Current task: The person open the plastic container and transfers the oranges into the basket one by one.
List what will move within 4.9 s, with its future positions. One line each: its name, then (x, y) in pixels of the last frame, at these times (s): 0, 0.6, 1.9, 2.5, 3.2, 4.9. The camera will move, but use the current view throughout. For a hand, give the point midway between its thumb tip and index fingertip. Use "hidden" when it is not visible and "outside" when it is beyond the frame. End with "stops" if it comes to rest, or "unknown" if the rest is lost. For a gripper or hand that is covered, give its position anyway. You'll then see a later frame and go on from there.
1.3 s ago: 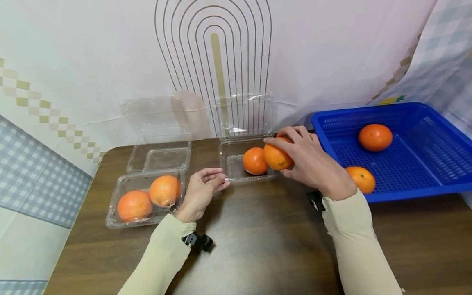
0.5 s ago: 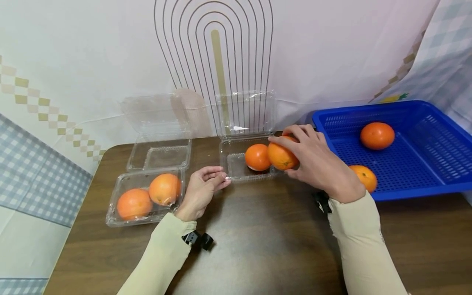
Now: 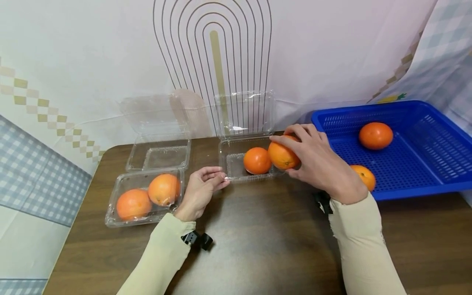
light orange fruit: (283, 153) (289, 152) (301, 151) (310, 150) (319, 149) (340, 148)
right hand: (279, 156) (285, 155) (297, 153) (304, 152) (314, 151) (335, 148)

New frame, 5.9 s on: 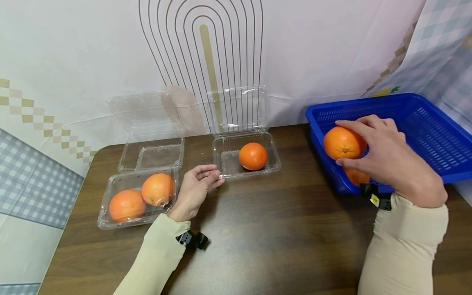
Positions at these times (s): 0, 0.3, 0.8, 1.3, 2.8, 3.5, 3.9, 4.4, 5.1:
light orange fruit: (343, 143) (344, 144) (347, 145) (350, 147) (353, 151) (355, 156) (358, 164) (360, 167) (356, 168)
right hand: (338, 144) (339, 144) (342, 144) (345, 144) (350, 149) (346, 152) (356, 157) (360, 155) (352, 162)

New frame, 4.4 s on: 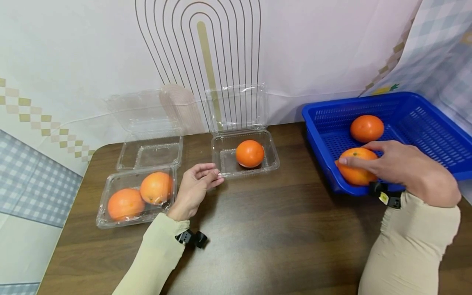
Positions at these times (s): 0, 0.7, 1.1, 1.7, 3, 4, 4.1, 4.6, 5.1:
right hand: (358, 153) (351, 160) (349, 159) (348, 158) (339, 152) (316, 142) (314, 142) (306, 141) (295, 141)

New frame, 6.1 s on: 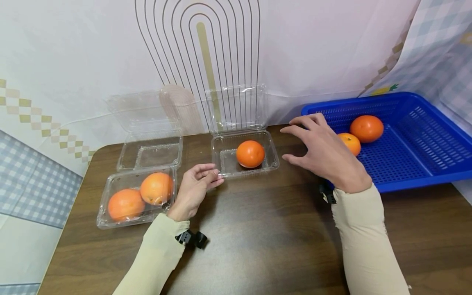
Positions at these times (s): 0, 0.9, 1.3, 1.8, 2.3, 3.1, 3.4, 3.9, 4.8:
right hand: (284, 145) (271, 146) (265, 146) (258, 147) (252, 150) (244, 155) (244, 156) (247, 153) (246, 153)

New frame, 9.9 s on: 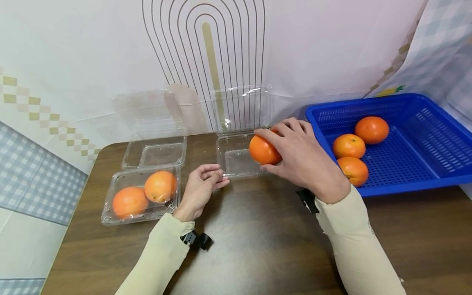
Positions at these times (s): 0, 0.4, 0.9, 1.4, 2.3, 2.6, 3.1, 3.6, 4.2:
dark orange fruit: (265, 148) (269, 148) (275, 147) (281, 146) (287, 146) (289, 146) (296, 145) (304, 145) (312, 145)
right hand: (260, 151) (263, 151) (270, 149) (273, 149) (279, 148) (282, 147) (288, 147) (295, 146) (303, 146)

